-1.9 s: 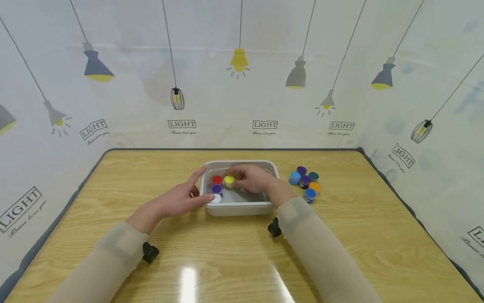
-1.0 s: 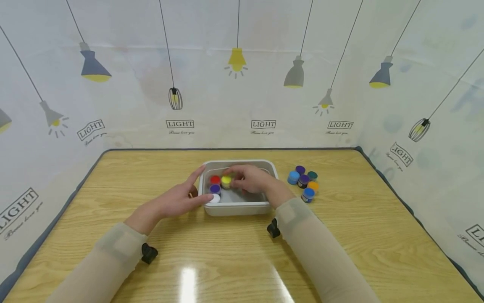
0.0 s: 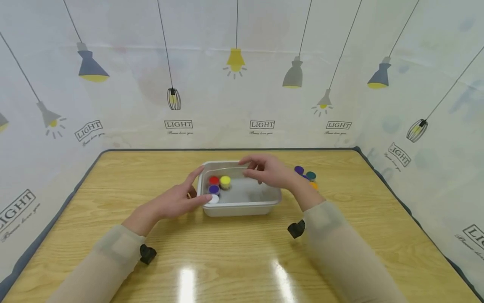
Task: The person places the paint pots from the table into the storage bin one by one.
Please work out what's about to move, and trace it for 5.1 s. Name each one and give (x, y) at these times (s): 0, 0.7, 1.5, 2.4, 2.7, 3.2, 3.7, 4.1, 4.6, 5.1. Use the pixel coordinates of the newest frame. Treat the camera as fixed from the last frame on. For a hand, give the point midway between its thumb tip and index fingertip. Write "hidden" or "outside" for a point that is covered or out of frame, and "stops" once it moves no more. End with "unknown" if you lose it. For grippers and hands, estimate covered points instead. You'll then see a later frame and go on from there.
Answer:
blue paint pot: (307, 196) (307, 196) (306, 196) (304, 200) (303, 194) (288, 186) (264, 184) (246, 183) (233, 187) (227, 192)
right hand: (242, 169) (289, 182) (304, 192) (300, 197) (300, 192) (285, 185) (261, 183) (244, 182) (232, 185) (227, 190)

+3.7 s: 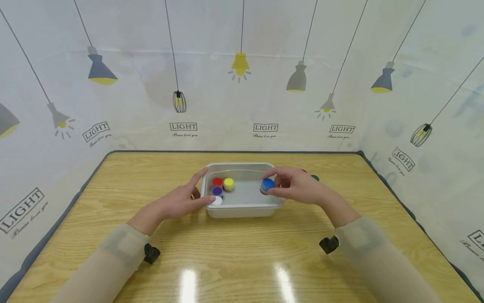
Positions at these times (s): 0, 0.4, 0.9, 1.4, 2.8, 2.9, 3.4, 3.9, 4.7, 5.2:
blue paint pot: (267, 186) (250, 184) (236, 188) (230, 194) stops
right hand: (265, 185) (248, 183) (235, 187) (230, 191) (229, 190) (229, 188) (238, 179) (267, 179) (310, 188) (311, 189)

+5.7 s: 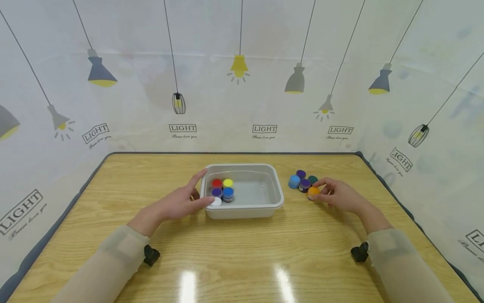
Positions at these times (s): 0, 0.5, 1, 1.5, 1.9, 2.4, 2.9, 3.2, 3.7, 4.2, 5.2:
orange paint pot: (313, 193) (310, 191) (299, 179) (275, 180) (256, 185) (239, 190) (232, 197) (230, 199) stops
right hand: (310, 191) (308, 190) (296, 179) (274, 181) (256, 185) (240, 190) (232, 196) (231, 197) (230, 198) (230, 198) (233, 187)

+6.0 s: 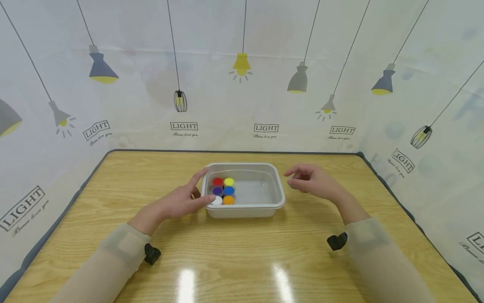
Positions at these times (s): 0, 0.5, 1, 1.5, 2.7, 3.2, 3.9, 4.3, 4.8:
dark green paint pot: (314, 181) (314, 181) (314, 181) (314, 181) (315, 179) (292, 176) (263, 179) (251, 175) (241, 175)
right hand: (285, 179) (311, 183) (313, 179) (310, 178) (312, 178) (290, 176) (263, 178) (252, 174) (242, 175)

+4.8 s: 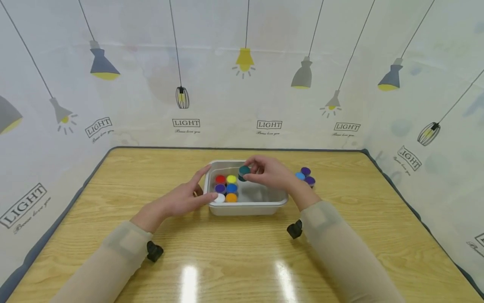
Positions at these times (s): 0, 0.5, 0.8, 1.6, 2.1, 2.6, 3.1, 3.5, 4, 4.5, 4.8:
right hand: (245, 172) (244, 176) (245, 178) (245, 179) (244, 177) (248, 165) (279, 162) (303, 171) (312, 178) (307, 181) (307, 180)

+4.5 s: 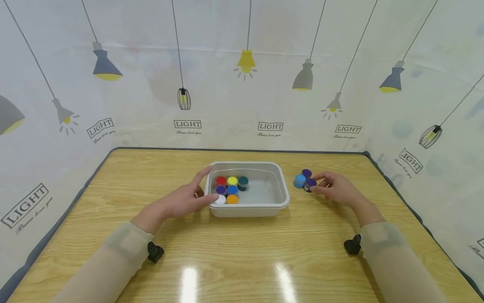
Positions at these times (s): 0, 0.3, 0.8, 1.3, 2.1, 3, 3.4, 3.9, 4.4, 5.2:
purple paint pot: (310, 184) (310, 184) (311, 184) (303, 176) (264, 177) (246, 179) (246, 188) (245, 191) stops
right hand: (308, 183) (308, 182) (308, 182) (301, 176) (265, 177) (247, 179) (247, 187) (247, 189) (247, 188) (248, 182)

